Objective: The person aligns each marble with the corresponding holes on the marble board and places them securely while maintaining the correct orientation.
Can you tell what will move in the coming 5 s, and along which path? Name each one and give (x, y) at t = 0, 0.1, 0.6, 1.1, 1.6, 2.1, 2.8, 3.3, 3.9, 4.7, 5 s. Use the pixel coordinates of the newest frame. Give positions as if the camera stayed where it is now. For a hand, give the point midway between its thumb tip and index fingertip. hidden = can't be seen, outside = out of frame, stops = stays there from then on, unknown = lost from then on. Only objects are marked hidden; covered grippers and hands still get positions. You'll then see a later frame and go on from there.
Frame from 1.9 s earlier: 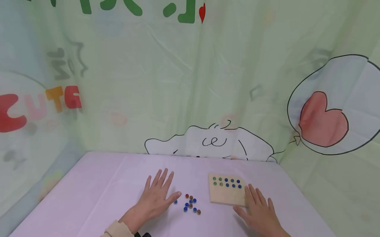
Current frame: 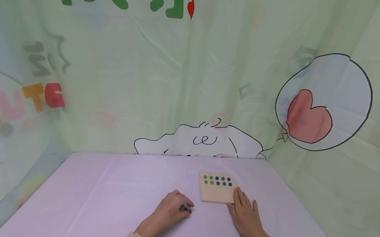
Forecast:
amber glass marble: (190, 211) (190, 211) (191, 211) (194, 207) (200, 199) (209, 196) hidden hidden hidden hidden hidden
left hand: (200, 211) (200, 211) (201, 212) (203, 207) (209, 200) (219, 196) (230, 191) (234, 188) (240, 188) stops

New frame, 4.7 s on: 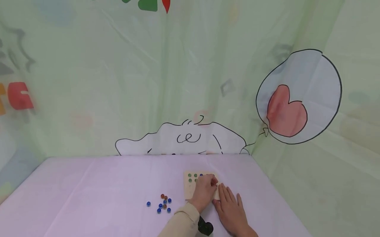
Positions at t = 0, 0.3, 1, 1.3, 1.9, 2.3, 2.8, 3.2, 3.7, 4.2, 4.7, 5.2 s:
left hand: (225, 184) (225, 183) (224, 182) (220, 179) (206, 178) (196, 177) (179, 176) (173, 178) (173, 185) (173, 192) stops

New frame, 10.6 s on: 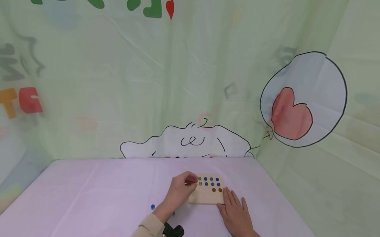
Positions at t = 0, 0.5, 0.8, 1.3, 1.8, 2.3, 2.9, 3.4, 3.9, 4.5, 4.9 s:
brown glass marble: (170, 200) (170, 200) (170, 200) (170, 200) (170, 200) (171, 199) (174, 193) (179, 190) (184, 188) (191, 186) (196, 185)
left hand: (206, 182) (191, 183) (183, 187) (181, 195) (180, 197) (181, 197) (184, 193) (189, 189) (195, 187) (201, 186) (206, 184)

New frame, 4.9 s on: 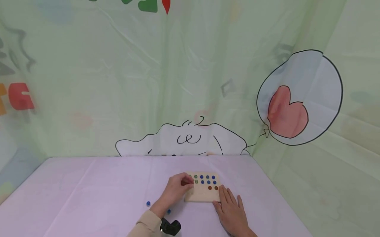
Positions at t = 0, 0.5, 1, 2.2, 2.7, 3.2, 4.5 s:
brown glass marble: (192, 184) (199, 184) hidden (204, 188) stops
left hand: (202, 183) (209, 183) (213, 182) (212, 183) (206, 181) (194, 181) (159, 192)

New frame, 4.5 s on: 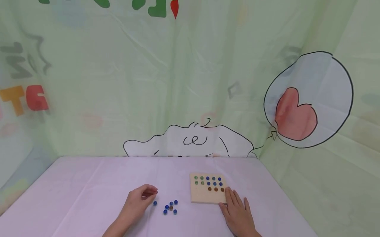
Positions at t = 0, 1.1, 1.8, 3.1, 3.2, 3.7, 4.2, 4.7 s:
blue glass marble: (155, 203) (158, 203) (159, 200) (173, 190) (176, 189) (188, 185) (199, 184) (203, 185)
left hand: (166, 192) (170, 202) (170, 199) (183, 189) (186, 187) (199, 184) (209, 183) (213, 184)

